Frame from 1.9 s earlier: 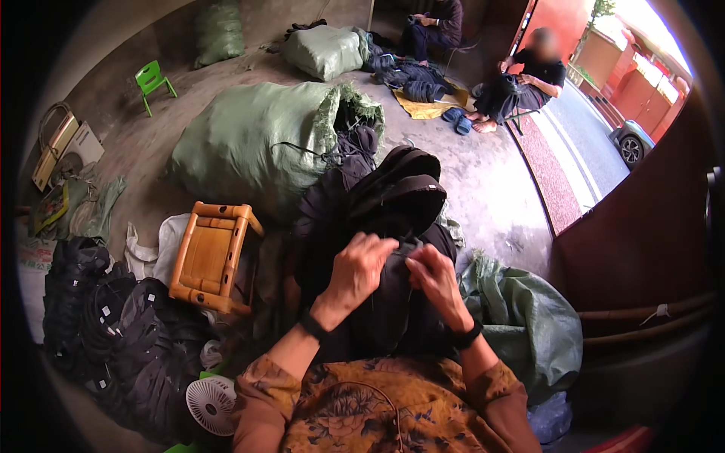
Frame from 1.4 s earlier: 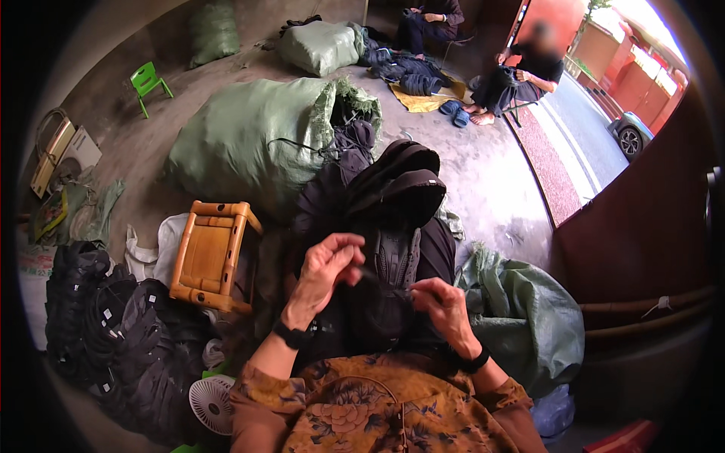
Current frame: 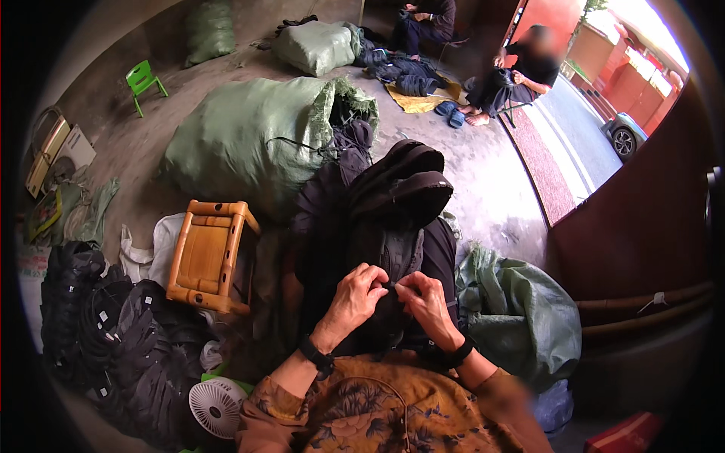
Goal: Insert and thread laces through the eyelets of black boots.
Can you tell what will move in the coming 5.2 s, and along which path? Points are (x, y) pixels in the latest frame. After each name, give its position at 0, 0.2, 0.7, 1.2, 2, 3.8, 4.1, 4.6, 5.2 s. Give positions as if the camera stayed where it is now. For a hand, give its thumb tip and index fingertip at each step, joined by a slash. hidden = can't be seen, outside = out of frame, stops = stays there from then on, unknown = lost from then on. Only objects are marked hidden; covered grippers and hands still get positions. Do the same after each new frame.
black shoelace: (391, 285) (389, 287) (388, 289) (391, 288) (362, 319) (385, 279) (387, 298) (393, 288) (391, 290)
left hand: (384, 290)/(383, 279) (386, 290)/(386, 281) (384, 286)/(383, 284) (389, 286)/(383, 284) (345, 282)/(354, 266) unknown
right hand: (398, 287)/(399, 289) (396, 286)/(404, 286) (391, 286)/(402, 289) (394, 287)/(405, 284) (403, 291)/(406, 287) (617, 299)/(616, 298) (528, 277)/(525, 270) (425, 303)/(421, 297) (419, 296)/(420, 291)

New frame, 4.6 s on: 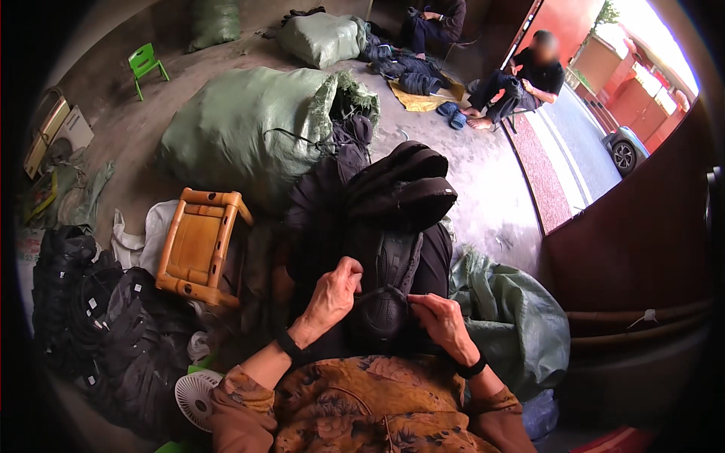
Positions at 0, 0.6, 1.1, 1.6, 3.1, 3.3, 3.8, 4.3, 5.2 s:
black shoelace: (385, 291) (383, 293) (387, 290) (381, 290) (395, 281) (389, 278) (395, 286) (396, 287) (457, 272)
left hand: (357, 273)/(357, 271) (341, 298)/(341, 281) (366, 282)/(366, 279) (360, 289)/(362, 284) (375, 284)/(370, 282) (369, 294)/(370, 288) (373, 293)/(374, 291) (377, 295)/(378, 294) (382, 296)/(380, 298)
right hand: (416, 307)/(413, 301) (410, 300)/(412, 296) (411, 296)/(416, 294) (408, 294)/(409, 294) (407, 292)/(404, 281) (401, 291)/(399, 280) (402, 304)/(405, 297) (403, 286)/(407, 285) (561, 246)/(552, 245)

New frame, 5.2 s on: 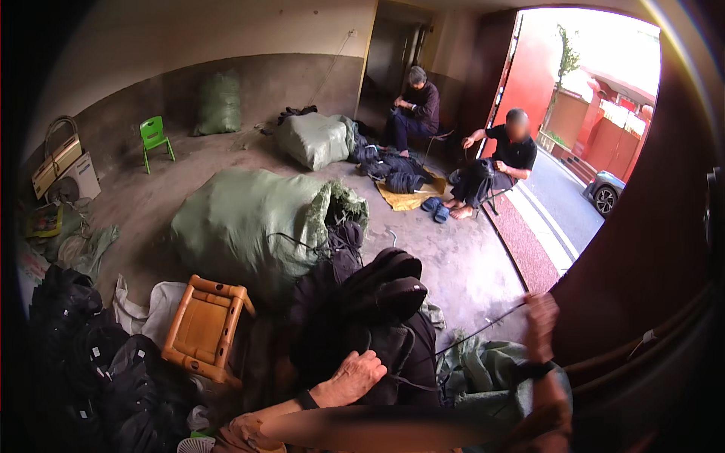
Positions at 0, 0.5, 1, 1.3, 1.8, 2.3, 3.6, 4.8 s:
black shoelace: (442, 351) (413, 377) (401, 375) (381, 344) (398, 357) (463, 357) (435, 303) (398, 361)
left hand: (376, 375)/(374, 377) (362, 378)/(362, 375) (376, 361)/(373, 360) (374, 322)/(375, 322) (389, 377)/(384, 337) (375, 383)/(377, 349) (375, 384)/(364, 340) (370, 384)/(376, 372)
right hand: (533, 311)/(525, 312) (481, 343)/(479, 344) (375, 399)/(364, 386) (393, 368)/(383, 358) (407, 323)/(396, 330) (577, 284)/(572, 274) (487, 226)/(467, 226) (400, 377)/(394, 370)

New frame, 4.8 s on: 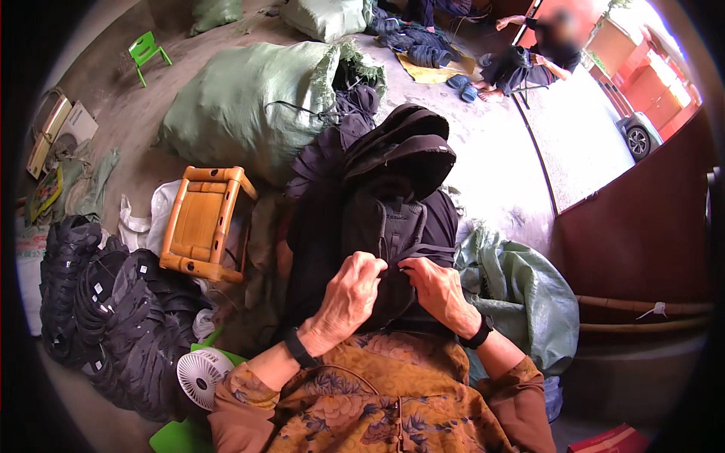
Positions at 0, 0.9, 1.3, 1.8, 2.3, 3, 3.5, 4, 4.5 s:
black shoelace: (410, 254) (396, 265) (412, 254) (410, 252) (403, 244) (423, 252) (468, 239) (489, 179) (556, 175)
left hand: (373, 282)/(382, 267) (367, 281)/(372, 278) (384, 275)/(381, 278) (380, 275)/(380, 275) (375, 284)/(381, 279) (397, 294)/(383, 224) (403, 298)/(384, 229) (376, 223)/(390, 221) (420, 263)/(417, 240)
right hand: (411, 275)/(404, 265) (402, 276)/(411, 263) (413, 279)/(421, 269) (410, 270)/(409, 251) (404, 245)/(407, 236) (435, 265)/(430, 279) (473, 197)/(467, 197) (658, 149)/(649, 147) unknown

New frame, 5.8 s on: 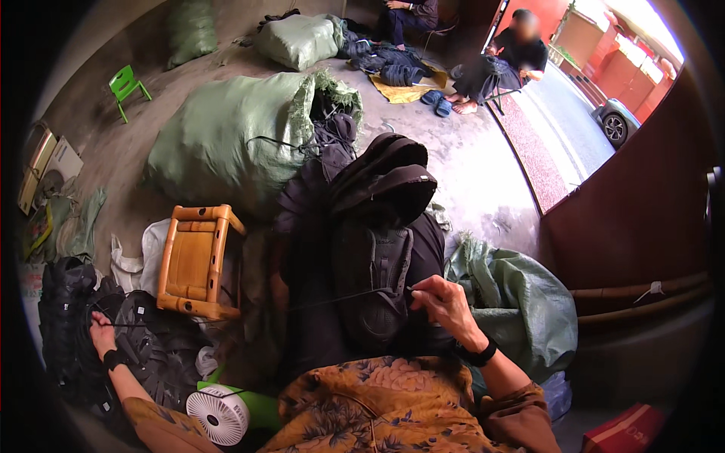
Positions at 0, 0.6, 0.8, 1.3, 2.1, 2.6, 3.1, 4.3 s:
black shoelace: (340, 299) (378, 290) (377, 288) (378, 287) (403, 302) (404, 305) (436, 269) (407, 278)
left hand: (92, 311)/(94, 308) (341, 275)/(341, 275) (347, 281)/(344, 282) (352, 284)/(349, 285) (365, 280)/(367, 278) (372, 296)/(375, 283) (390, 292)/(397, 279) (393, 304)/(391, 300)
right hand: (417, 293)/(415, 290) (406, 286)/(410, 293) (401, 288)/(412, 287) (398, 285)/(407, 284) (408, 292)/(404, 276) (395, 284)/(401, 279) (526, 224)/(519, 229) (417, 246)/(404, 250)

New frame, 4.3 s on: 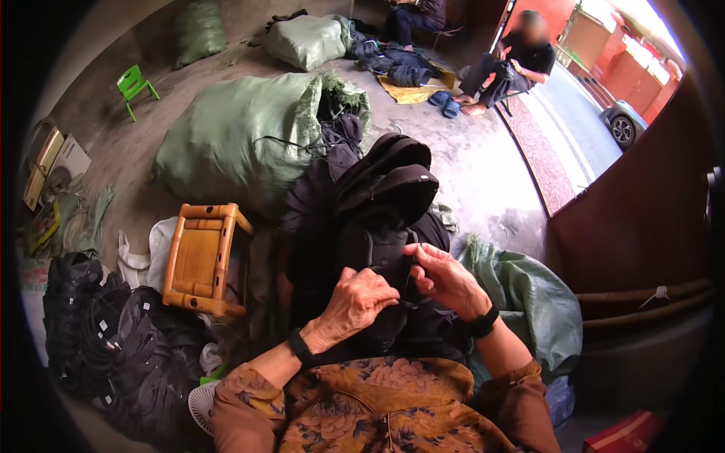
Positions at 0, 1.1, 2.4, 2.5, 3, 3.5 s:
black shoelace: (410, 277) (427, 266) (411, 285) (408, 285) (404, 287) (399, 265)
left hand: (396, 304)/(393, 300) (362, 288)/(379, 265) (368, 280)/(373, 276) (364, 281)/(367, 279) (374, 289)/(367, 281) (402, 275)/(390, 264)
right hand: (420, 246)/(408, 250) (478, 256)/(470, 252) (437, 277)/(430, 266) (434, 280)/(425, 269) (428, 285)/(419, 272) (409, 261)/(400, 264)

